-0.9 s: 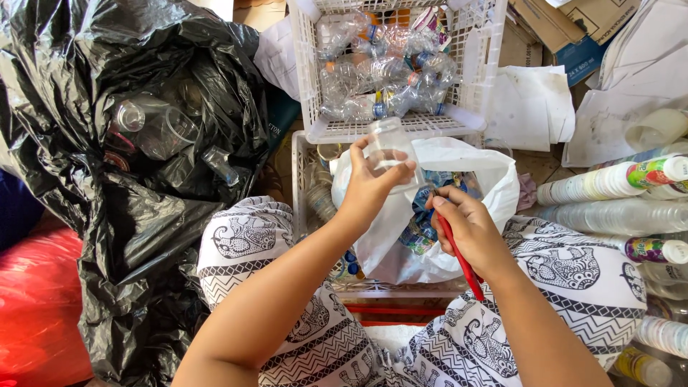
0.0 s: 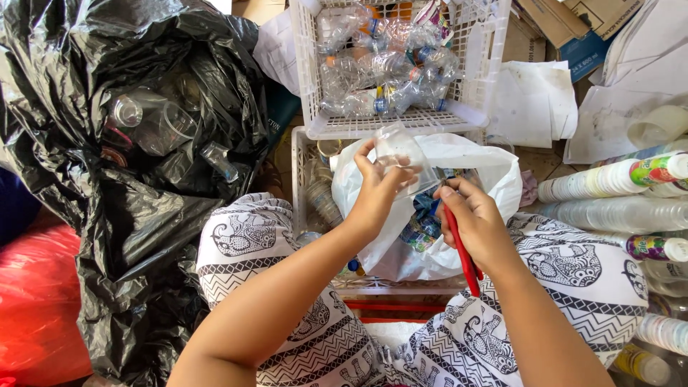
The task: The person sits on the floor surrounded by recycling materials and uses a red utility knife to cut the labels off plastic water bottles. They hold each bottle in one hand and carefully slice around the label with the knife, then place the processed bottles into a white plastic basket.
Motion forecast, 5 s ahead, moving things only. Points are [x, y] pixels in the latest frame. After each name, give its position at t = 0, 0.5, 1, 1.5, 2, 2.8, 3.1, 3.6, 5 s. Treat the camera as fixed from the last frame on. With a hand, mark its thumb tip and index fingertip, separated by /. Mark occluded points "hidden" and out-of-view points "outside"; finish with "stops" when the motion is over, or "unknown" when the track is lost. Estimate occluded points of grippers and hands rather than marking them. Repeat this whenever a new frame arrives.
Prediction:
clear plastic cup: [405, 161] [400, 151] [401, 157] [396, 153] [401, 155] [394, 148] [393, 148] [399, 155] [401, 152]
left hand: [409, 164]/[374, 143] [418, 159]/[372, 133] [421, 166]/[375, 141] [423, 165]/[369, 134] [409, 169]/[373, 139] [413, 163]/[373, 137] [413, 161]/[372, 137] [420, 163]/[371, 141] [427, 166]/[382, 138]

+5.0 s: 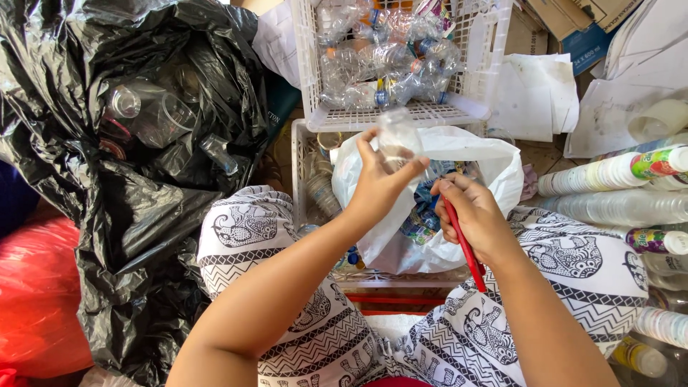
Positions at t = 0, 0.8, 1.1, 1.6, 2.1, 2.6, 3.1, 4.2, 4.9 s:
red utility knife: [462, 240] [465, 236] [465, 233] [461, 235] [463, 234] [469, 231] [486, 226] [488, 241] [462, 249]
left hand: [427, 159]/[382, 131] [422, 151]/[379, 133] [417, 147]/[382, 133] [417, 151]/[384, 137] [418, 151]/[386, 137] [421, 154]/[391, 137] [425, 153]/[389, 134] [415, 154]/[385, 129] [410, 165]/[380, 132]
right hand: [443, 180]/[431, 189] [449, 178]/[438, 186] [456, 176]/[443, 182] [449, 180]/[438, 187] [453, 175]/[441, 195] [453, 175]/[448, 200] [463, 172]/[457, 193] [450, 179]/[477, 143] [438, 176]/[433, 184]

